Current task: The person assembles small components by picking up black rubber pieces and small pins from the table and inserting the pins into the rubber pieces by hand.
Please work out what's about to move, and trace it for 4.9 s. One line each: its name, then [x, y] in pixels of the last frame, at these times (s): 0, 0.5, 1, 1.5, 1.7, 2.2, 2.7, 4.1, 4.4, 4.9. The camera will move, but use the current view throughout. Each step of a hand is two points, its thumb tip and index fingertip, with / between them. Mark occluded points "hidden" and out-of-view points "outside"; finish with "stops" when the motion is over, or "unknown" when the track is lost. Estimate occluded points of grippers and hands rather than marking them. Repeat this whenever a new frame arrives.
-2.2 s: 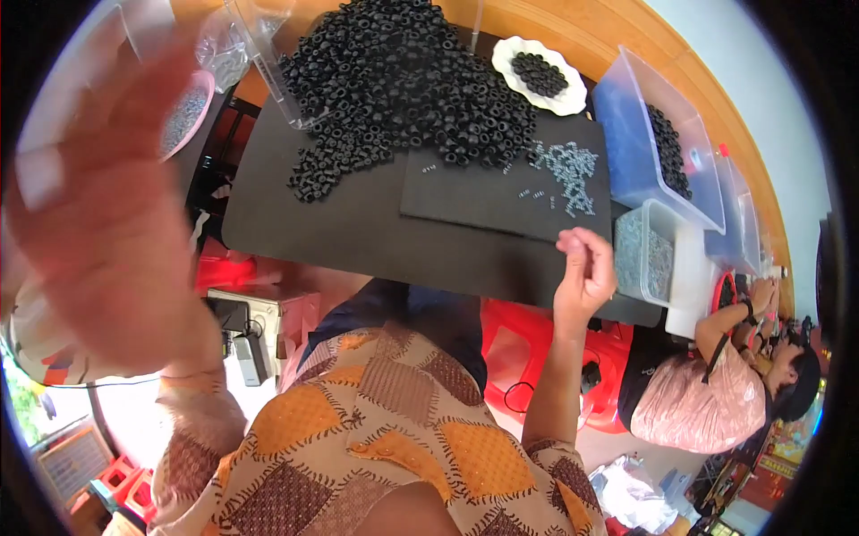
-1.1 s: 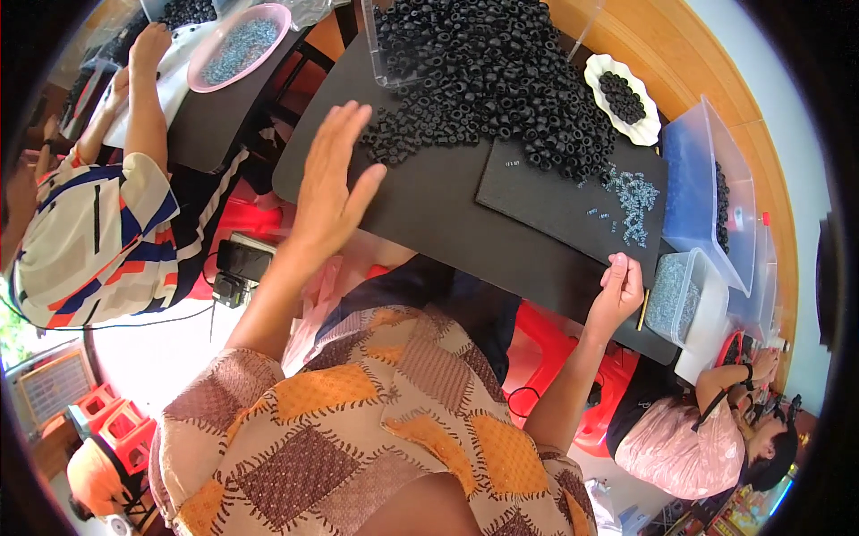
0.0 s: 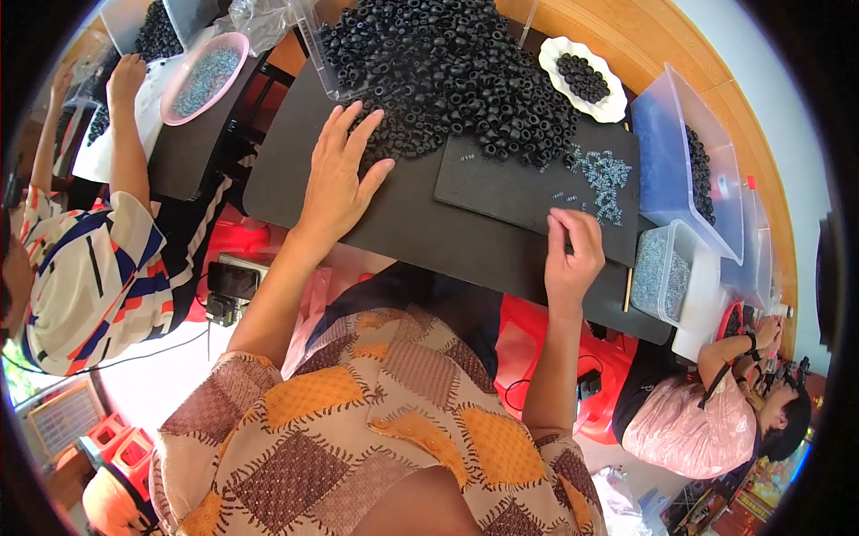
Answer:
black rubber cap: hidden hidden hidden [458, 187] [418, 189] [389, 182] [402, 193] [397, 205] [395, 206] [372, 185]
small bluish metal spring pin: [467, 157] [467, 157] [467, 157] [467, 157] [467, 157] [465, 157] [417, 199] [394, 202] [385, 195] [370, 184]
left hand: [387, 161]/[378, 114] [396, 166]/[401, 153] [443, 170]/[450, 160] [449, 194]/[451, 168] [410, 193]/[416, 179] [376, 191]/[386, 166] [398, 204]/[403, 183] [392, 213]/[396, 197] [391, 215]/[395, 200] [364, 195]/[369, 178]
right hand: [558, 218]/[559, 213] [496, 157]/[503, 140] [491, 163]/[499, 147] [460, 198]/[461, 177] [458, 198]/[456, 183] [477, 160]/[473, 149] [432, 201]/[426, 189] [406, 210]/[407, 202] [399, 214]/[400, 204] [424, 157]/[424, 146]

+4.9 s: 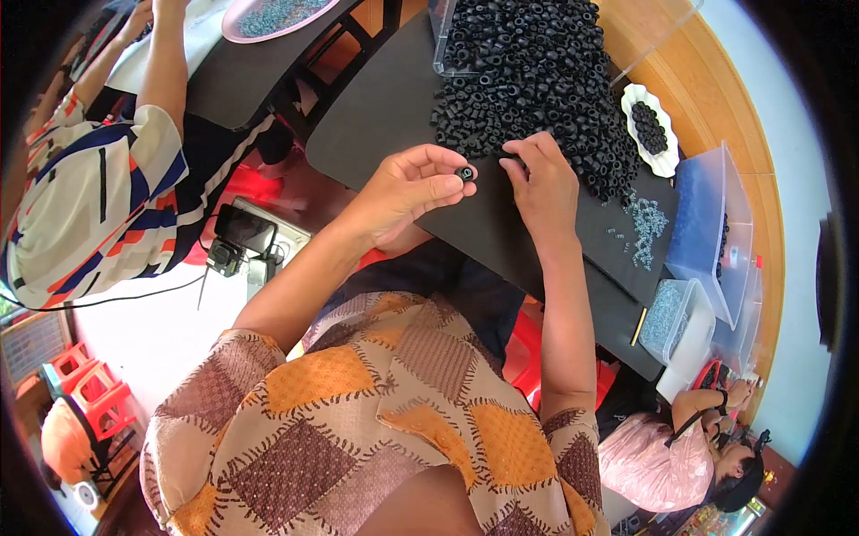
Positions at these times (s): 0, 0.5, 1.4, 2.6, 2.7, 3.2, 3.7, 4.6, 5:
black rubber cap: [464, 173] [465, 177] [503, 219] [498, 227] [499, 228] [504, 229] [507, 237] [506, 224] [505, 227]
small bluish metal spring pin: [466, 173] [468, 179] [504, 220] hidden hidden hidden hidden hidden hidden
small black rubber insert: hidden [519, 162] [515, 230] hidden hidden hidden hidden hidden hidden
left hand: [455, 181]/[462, 165] [452, 183]/[460, 169] [494, 232]/[500, 208] [489, 230]/[499, 219] [491, 231]/[501, 219] [498, 234]/[505, 219] [497, 243]/[508, 231] [500, 227]/[508, 214] [495, 230]/[505, 220]
right hand: [509, 160]/[514, 150] [516, 171]/[523, 164] [512, 240]/[525, 235] [500, 235]/[514, 225] [502, 238]/[515, 227] [502, 239]/[517, 229] [507, 245]/[517, 232] [512, 237]/[519, 226] [507, 234]/[517, 227]

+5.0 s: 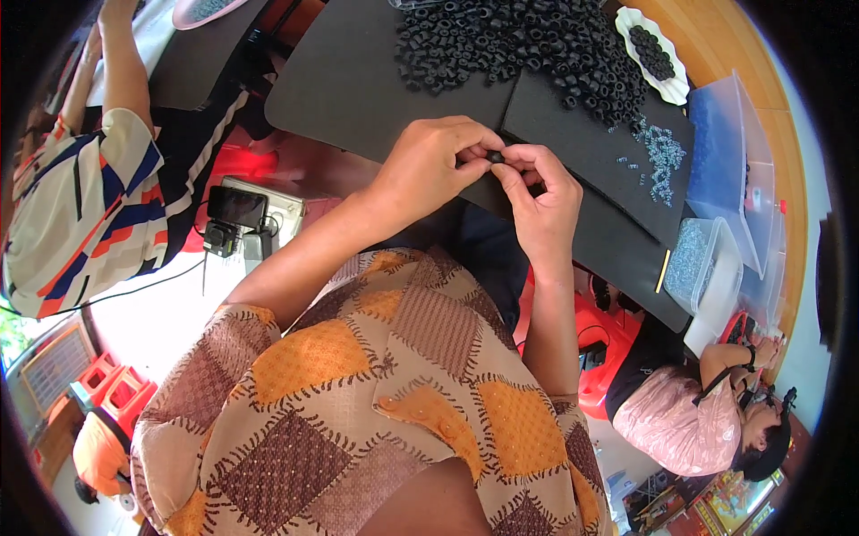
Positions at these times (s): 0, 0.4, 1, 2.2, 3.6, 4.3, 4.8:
black rubber cap: [495, 157] [492, 159] [491, 157] [490, 162] [512, 148] stops
left hand: [484, 161]/[494, 149] [478, 163]/[493, 148] [484, 166]/[494, 147] [483, 167]/[492, 153] [501, 143]/[512, 146] [498, 150]/[506, 137] [507, 156]/[515, 138]
right hand: [499, 165]/[509, 156] [496, 167]/[504, 156] [499, 165]/[505, 156] [619, 147]/[612, 175] [501, 164]/[521, 151] [516, 159]/[507, 180] [524, 158]/[510, 174]

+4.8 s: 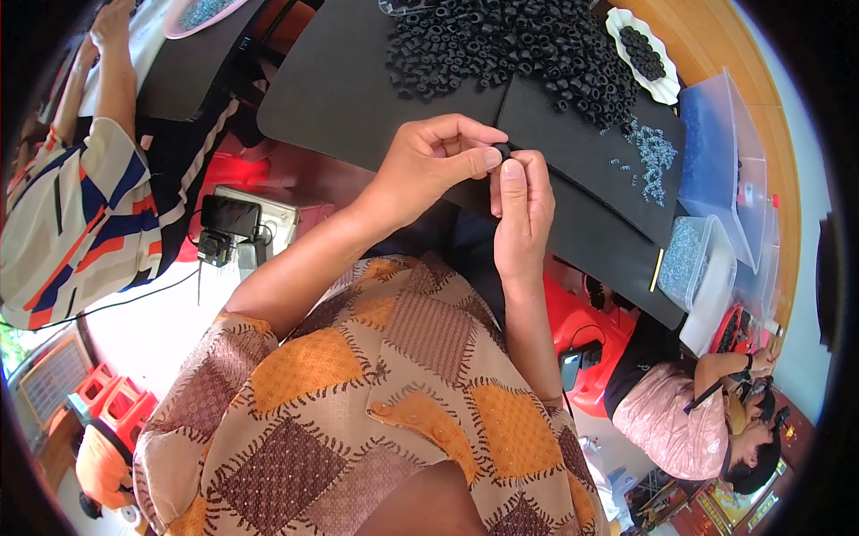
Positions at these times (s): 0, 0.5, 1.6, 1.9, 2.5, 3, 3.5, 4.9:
black rubber cap: [501, 151] [519, 158] [509, 152] [507, 153] [504, 155] [498, 156] [492, 168] [483, 165]
left hand: [494, 159]/[503, 141] [508, 163]/[512, 152] [507, 162]/[514, 146] [502, 160]/[508, 143] [496, 159]/[506, 143] [489, 163]/[500, 143] [480, 171]/[492, 157] [479, 174]/[482, 158]
right hand: [512, 161]/[498, 177] [531, 160]/[518, 171] [522, 157]/[515, 171] [511, 163]/[508, 173] [508, 173]/[516, 165] [499, 172]/[512, 165] [487, 177]/[504, 160] [498, 167]/[503, 163]

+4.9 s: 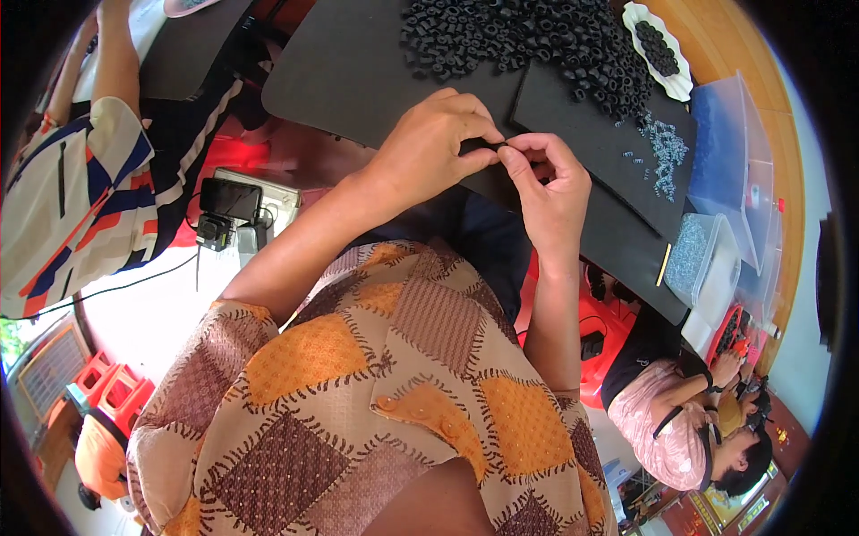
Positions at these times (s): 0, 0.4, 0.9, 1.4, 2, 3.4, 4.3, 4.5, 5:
black rubber cap: [495, 146] [499, 152] [502, 156] [500, 156] [497, 157] [504, 85] [517, 116] [513, 111] [492, 88]
small black rubber insert: hidden hidden hidden hidden hidden [508, 101] [517, 139] [514, 140] [558, 120]
left hand: [491, 155]/[494, 139] [488, 161]/[492, 144] [488, 164]/[494, 147] [490, 167]/[496, 152] [489, 165]/[493, 149] [489, 87]/[497, 80] [510, 123]/[514, 112] [509, 121]/[512, 110] [484, 94]/[489, 88]
right hand: [510, 149]/[515, 145] [640, 171]/[609, 199] [620, 175]/[601, 208] [541, 139]/[544, 180] [606, 173]/[598, 203] [511, 134]/[533, 111] [511, 146]/[523, 138] [513, 145]/[525, 135] [562, 125]/[568, 114]

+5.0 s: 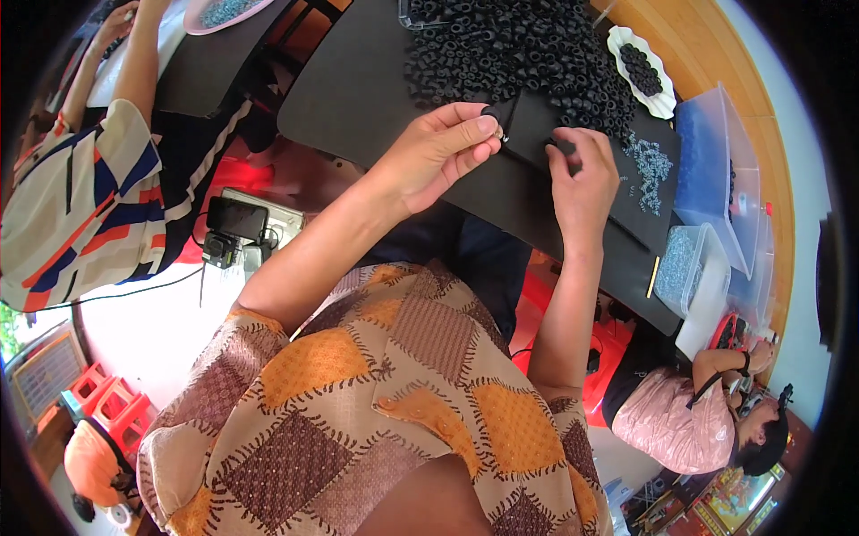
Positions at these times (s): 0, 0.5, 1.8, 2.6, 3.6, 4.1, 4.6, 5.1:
black rubber cap: [490, 114] [501, 138] [491, 141] [496, 152] [491, 166] [486, 142] stops
small bluish metal spring pin: [505, 138] [512, 149] [516, 155] [510, 146] [494, 166] [486, 142] stops
left hand: [483, 120]/[487, 114] [493, 141]/[497, 135] [471, 142]/[490, 126] [485, 161]/[501, 138] [476, 175]/[490, 150] [463, 145]/[488, 129] [457, 143]/[478, 123] [461, 147]/[479, 129]
right hand: [553, 147]/[559, 137] [512, 157]/[517, 141] [520, 162]/[525, 152] [517, 155]/[520, 143] [505, 176]/[511, 167] [607, 162]/[613, 156] [597, 148]/[601, 145] [598, 152]/[596, 150]

